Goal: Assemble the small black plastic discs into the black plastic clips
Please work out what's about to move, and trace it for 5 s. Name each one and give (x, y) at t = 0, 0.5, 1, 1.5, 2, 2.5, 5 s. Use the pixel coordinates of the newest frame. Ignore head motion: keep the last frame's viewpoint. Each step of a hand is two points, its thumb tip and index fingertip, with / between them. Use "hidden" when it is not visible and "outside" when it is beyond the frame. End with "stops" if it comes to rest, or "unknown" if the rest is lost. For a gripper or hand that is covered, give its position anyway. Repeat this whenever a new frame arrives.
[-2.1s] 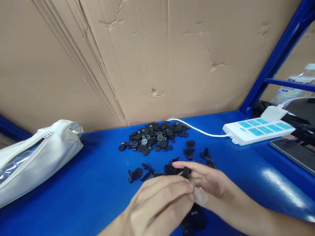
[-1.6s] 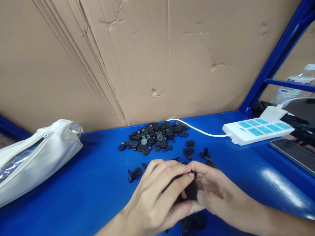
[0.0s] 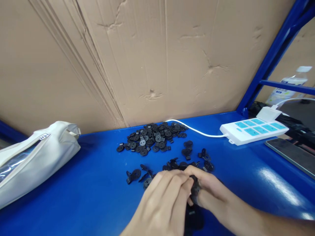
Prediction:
black plastic clip: hidden hidden (163, 154) (160, 155) (178, 172) (175, 174) (174, 175)
small black plastic disc: hidden hidden (188, 153) (187, 153) (183, 170) (183, 166) (179, 173)
left hand: (190, 201)/(195, 185) (165, 158)/(171, 149) (159, 158)/(165, 152) (158, 156)/(161, 152) (178, 179)/(181, 178) (182, 181)/(184, 170) (178, 181)/(180, 167)
right hand: (188, 185)/(192, 195) (196, 144)/(188, 140) (195, 145)/(188, 141) (191, 152)/(184, 151) (184, 174)/(180, 190) (186, 173)/(171, 170) unknown

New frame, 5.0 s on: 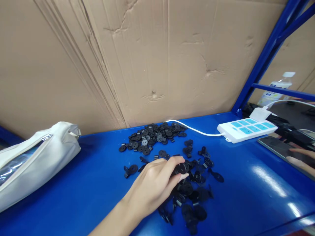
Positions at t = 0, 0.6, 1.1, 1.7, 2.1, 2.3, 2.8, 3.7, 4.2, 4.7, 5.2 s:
smartphone: hidden (286, 150) (283, 150) (278, 151) stops
black plastic clip: (179, 170) (179, 168) (171, 161) (160, 160) (154, 160) (153, 169) (154, 169) (164, 172) (172, 174) (169, 179) (185, 176)
small black plastic disc: (184, 168) (184, 167) (175, 159) hidden hidden hidden hidden hidden hidden hidden hidden
small black plastic disc: hidden hidden hidden hidden (186, 136) (182, 141) (162, 158) (188, 154) (185, 163) (183, 170) (187, 173)
left hand: (183, 175)/(184, 162) (182, 174)/(184, 161) (177, 165)/(175, 153) (151, 144)/(152, 141) (156, 158)/(159, 153) (157, 175)/(161, 167) (156, 178)/(156, 173) (165, 148)/(164, 155) (189, 173)/(186, 160) (191, 178)/(188, 166) (193, 182)/(183, 175)

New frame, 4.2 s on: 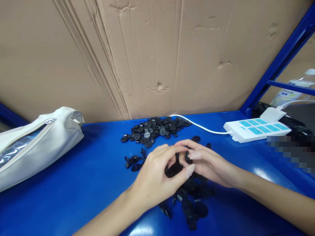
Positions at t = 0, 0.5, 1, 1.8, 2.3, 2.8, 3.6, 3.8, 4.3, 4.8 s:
black plastic clip: (174, 167) (170, 172) (187, 170) (188, 161) (190, 162) (193, 169) (188, 164) hidden hidden hidden
small black plastic disc: (188, 157) (186, 164) (190, 168) (190, 161) (192, 162) (194, 169) hidden hidden hidden hidden
left hand: (192, 168)/(189, 154) (194, 173)/(192, 160) (196, 178)/(185, 169) (192, 169)/(182, 168) (191, 170)/(183, 167) (191, 172)/(184, 175) (181, 162)/(181, 167) (173, 149)/(170, 152) (165, 145)/(169, 143) (178, 146)/(176, 138)
right hand: (188, 158)/(178, 149) (187, 160)/(175, 154) (188, 169)/(182, 175) (189, 160)/(177, 139) (191, 164)/(176, 138) (192, 178)/(177, 144) (196, 173)/(177, 139) (193, 156)/(182, 129) (191, 146)/(183, 139) (183, 156)/(175, 151)

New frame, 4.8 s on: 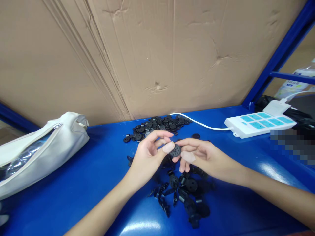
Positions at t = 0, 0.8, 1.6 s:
small black plastic disc: (175, 151) (183, 154) (183, 152)
left hand: (175, 145)/(173, 138) (183, 160)/(185, 149) (179, 160)/(190, 157)
right hand: (180, 154)/(173, 150) (182, 155)/(168, 149) (183, 154)/(171, 144)

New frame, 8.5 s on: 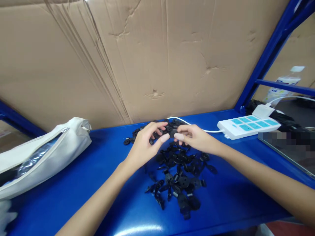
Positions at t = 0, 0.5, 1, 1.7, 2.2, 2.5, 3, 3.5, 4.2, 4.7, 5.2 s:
small black plastic disc: (173, 134) (177, 152) (178, 158) (180, 159) (181, 159) (179, 155) hidden hidden hidden hidden hidden
black plastic clip: hidden (165, 159) (168, 163) (170, 165) (174, 156) (177, 152) hidden hidden hidden hidden hidden
black plastic clip: hidden hidden hidden hidden hidden hidden (147, 146) (150, 148) (167, 164) (180, 165) (179, 164)
small black plastic disc: hidden hidden hidden hidden hidden hidden hidden (178, 145) (174, 162) (183, 165) (182, 163)
left hand: (169, 137)/(169, 127) (176, 160)/(178, 142) (178, 164)/(182, 146) (183, 167)/(183, 144) (182, 167)/(182, 151) (172, 157)/(179, 145) (150, 147)/(152, 143) (154, 149)/(154, 145) (177, 170)/(180, 157) (183, 172)/(186, 161) (180, 169)/(185, 157)
right hand: (173, 135)/(175, 141) (177, 150)/(179, 163) (179, 163)/(175, 165) (185, 167)/(177, 163) (184, 164)/(179, 167) (177, 163)/(177, 165) (184, 139)/(180, 136) (181, 146)/(175, 145) (173, 162)/(171, 172) (183, 166)/(179, 180) (180, 167)/(176, 179)

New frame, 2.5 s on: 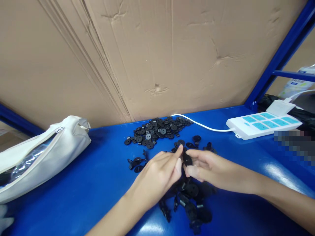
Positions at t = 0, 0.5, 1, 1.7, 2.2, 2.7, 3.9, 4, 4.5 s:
black plastic clip: hidden (149, 147) (153, 149) (174, 172) (189, 172) (189, 171) (189, 166) (190, 165) hidden
small black plastic disc: hidden hidden (185, 147) (182, 169) (193, 172) (192, 170) (190, 164) (191, 164) hidden
left hand: (179, 163)/(187, 148) (153, 147)/(155, 144) (158, 150)/(157, 146) (186, 179)/(190, 164) (193, 181)/(197, 169) (189, 178)/(196, 164) (186, 176)/(189, 162) (186, 178)/(189, 163) (182, 178)/(189, 162)
right hand: (185, 169)/(185, 171) (192, 140)/(186, 137) (189, 149)/(182, 147) (181, 169)/(179, 181) (193, 173)/(188, 190) (189, 175)/(185, 191) (183, 169)/(177, 184) (184, 171)/(181, 187) (184, 168)/(192, 190)

